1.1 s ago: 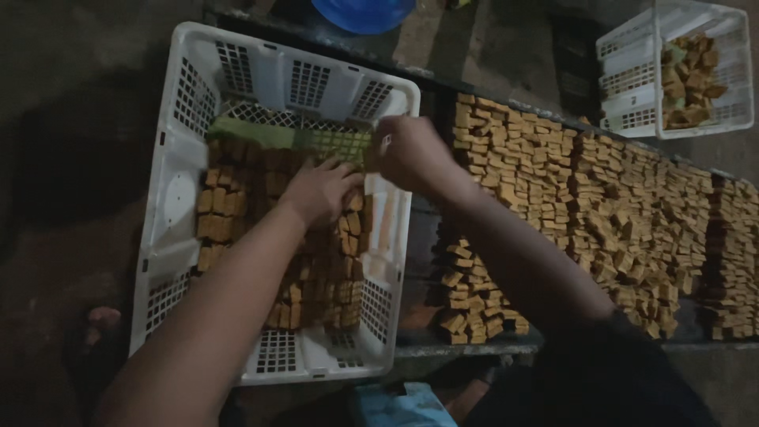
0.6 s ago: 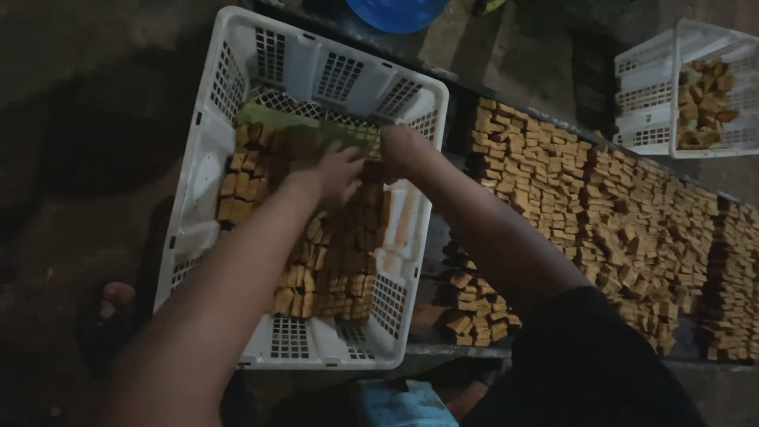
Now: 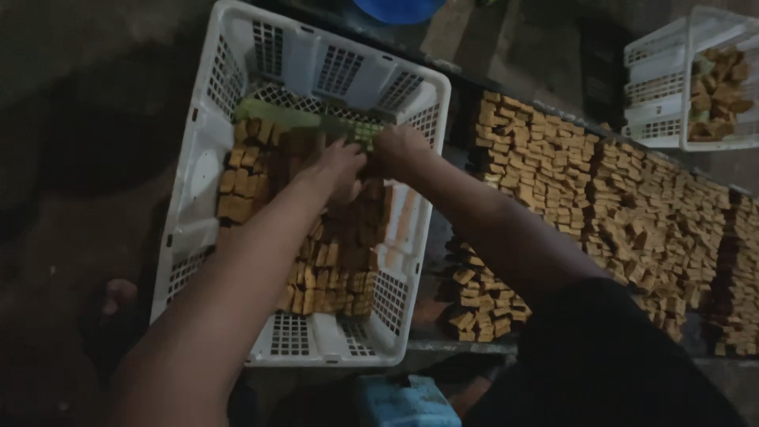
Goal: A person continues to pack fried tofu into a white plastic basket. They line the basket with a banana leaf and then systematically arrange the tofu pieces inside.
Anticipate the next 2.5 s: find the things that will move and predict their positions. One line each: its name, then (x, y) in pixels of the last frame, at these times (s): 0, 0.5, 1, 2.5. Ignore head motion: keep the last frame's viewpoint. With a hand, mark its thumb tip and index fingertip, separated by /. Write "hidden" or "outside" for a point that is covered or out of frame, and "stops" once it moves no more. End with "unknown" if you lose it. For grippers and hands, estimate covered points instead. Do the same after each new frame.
handful of fried tofu pieces: hidden hidden (488, 134) (453, 160)
left hand: (358, 186)/(357, 167) (362, 185)/(357, 175) (385, 198)/(380, 178) (188, 207)/(171, 148)
right hand: (377, 164)/(390, 162) (370, 169)/(384, 167) (470, 139)/(477, 122) (445, 164)/(451, 133)

